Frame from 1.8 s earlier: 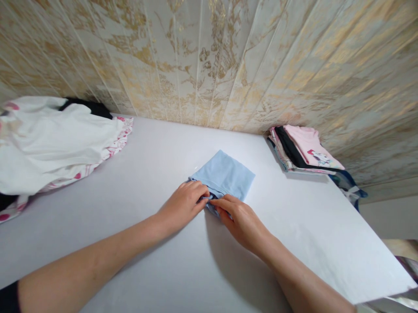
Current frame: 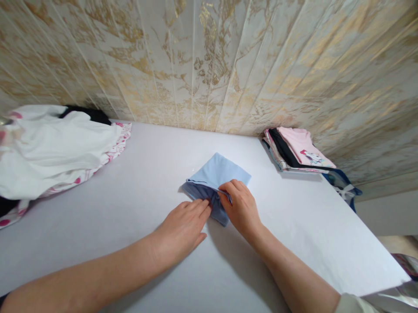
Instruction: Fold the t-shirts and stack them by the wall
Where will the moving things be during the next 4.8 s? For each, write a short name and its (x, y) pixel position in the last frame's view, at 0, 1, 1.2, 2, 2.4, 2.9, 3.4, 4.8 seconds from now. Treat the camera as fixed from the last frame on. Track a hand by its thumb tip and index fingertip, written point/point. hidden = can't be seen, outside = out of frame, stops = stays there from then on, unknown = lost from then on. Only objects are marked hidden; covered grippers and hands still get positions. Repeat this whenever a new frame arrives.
left hand: (204, 232)/(212, 212) (185, 184)/(190, 185) (182, 192)/(189, 193) (180, 186)/(183, 184) (190, 182)/(187, 185) (190, 179)/(189, 179) (215, 223)/(216, 219) (195, 192)/(192, 192)
right hand: (220, 193)/(218, 194) (223, 216)/(221, 206) (229, 215)/(221, 207) (226, 212)/(227, 215) (225, 212)/(225, 214) (233, 198)/(232, 201) (235, 196)/(231, 196) (230, 189)/(224, 186)

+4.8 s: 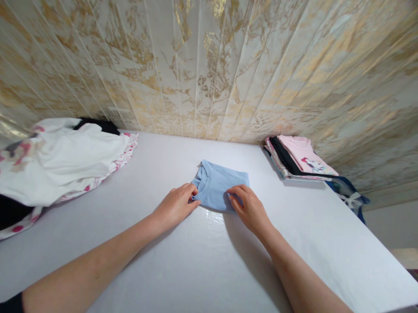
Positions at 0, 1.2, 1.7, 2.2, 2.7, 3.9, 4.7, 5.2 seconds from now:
light blue t-shirt: (220, 186) (218, 187) (216, 187) (207, 218) (207, 222) (206, 221) (206, 227) (208, 228)
left hand: (198, 200)/(196, 200) (191, 191)/(186, 195) (185, 188)/(182, 190) (182, 177)/(180, 177) (180, 184)/(188, 178) (184, 180)/(185, 181) (196, 191)/(198, 186) (203, 197)/(205, 190)
right hand: (233, 197)/(227, 194) (233, 198)/(227, 196) (236, 195)/(231, 191) (222, 217)/(214, 222) (227, 194)/(221, 188) (206, 184)/(201, 181) (209, 189)/(206, 189) (215, 185)/(209, 183)

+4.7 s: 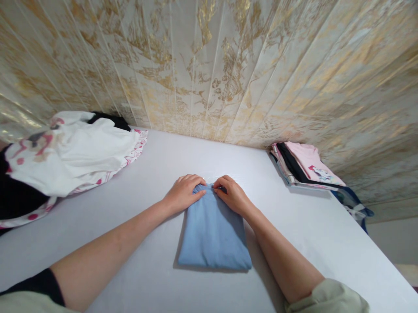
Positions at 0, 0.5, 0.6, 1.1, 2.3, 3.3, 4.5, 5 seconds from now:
light blue t-shirt: (213, 228) (216, 229) (217, 229) (216, 229) (214, 222) (219, 211) (223, 190) (221, 189)
left hand: (204, 192)/(206, 187) (212, 198)/(214, 191) (216, 208)/(218, 202) (220, 215)/(220, 210) (197, 177)/(201, 177) (221, 215)/(217, 193) (196, 194)/(195, 189) (205, 186)/(199, 190)
right hand: (217, 190)/(214, 190) (223, 187)/(217, 184) (221, 188)/(216, 187) (219, 186)/(217, 186) (227, 184)/(223, 182) (224, 210)/(227, 191) (253, 202)/(251, 189) (242, 192)/(244, 194)

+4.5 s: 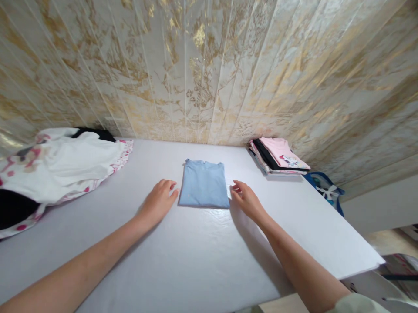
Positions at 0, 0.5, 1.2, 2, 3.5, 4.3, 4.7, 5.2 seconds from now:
light blue t-shirt: (204, 184) (204, 184) (204, 183) (203, 184) (288, 143) (285, 147) (284, 145) (281, 151)
left hand: (180, 190)/(180, 187) (189, 184)/(184, 187) (196, 173)/(190, 177) (187, 175)/(185, 176) (203, 173)/(204, 175) stops
right hand: (232, 191)/(231, 182) (223, 185)/(225, 187) (220, 182)/(222, 173) (222, 182)/(220, 174) (289, 139)/(294, 144) (289, 145)/(290, 147) (287, 143)/(289, 145) (298, 152)/(295, 145)

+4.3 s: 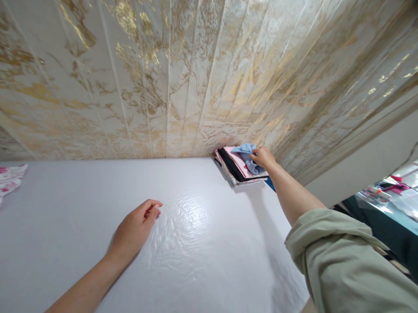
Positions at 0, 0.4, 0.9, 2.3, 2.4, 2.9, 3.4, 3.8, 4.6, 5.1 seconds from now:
light blue t-shirt: (248, 157) (248, 155) (245, 160) (250, 161) (248, 160) (247, 161) (247, 161) (241, 163) stops
right hand: (251, 155)/(253, 157) (250, 153)/(251, 155) (259, 160)/(256, 154) (233, 142)/(232, 145) (235, 141)/(233, 145) (232, 155)/(234, 154) (237, 153)/(239, 152) (237, 152)/(235, 151) (251, 153)/(247, 153) (257, 154)/(256, 151)

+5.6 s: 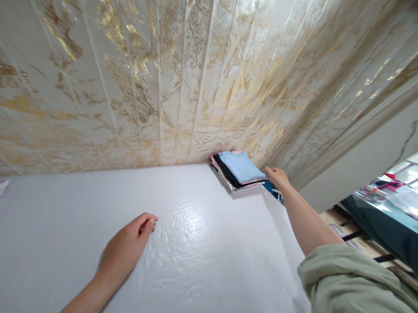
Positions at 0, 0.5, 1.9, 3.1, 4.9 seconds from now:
left hand: (153, 221)/(156, 224) (152, 221)/(156, 224) (146, 229)/(154, 228) (88, 291)/(97, 254) unknown
right hand: (266, 170)/(267, 176) (264, 176)/(264, 179) (181, 218)/(180, 204) (178, 225)/(175, 216) (180, 222)/(177, 215)

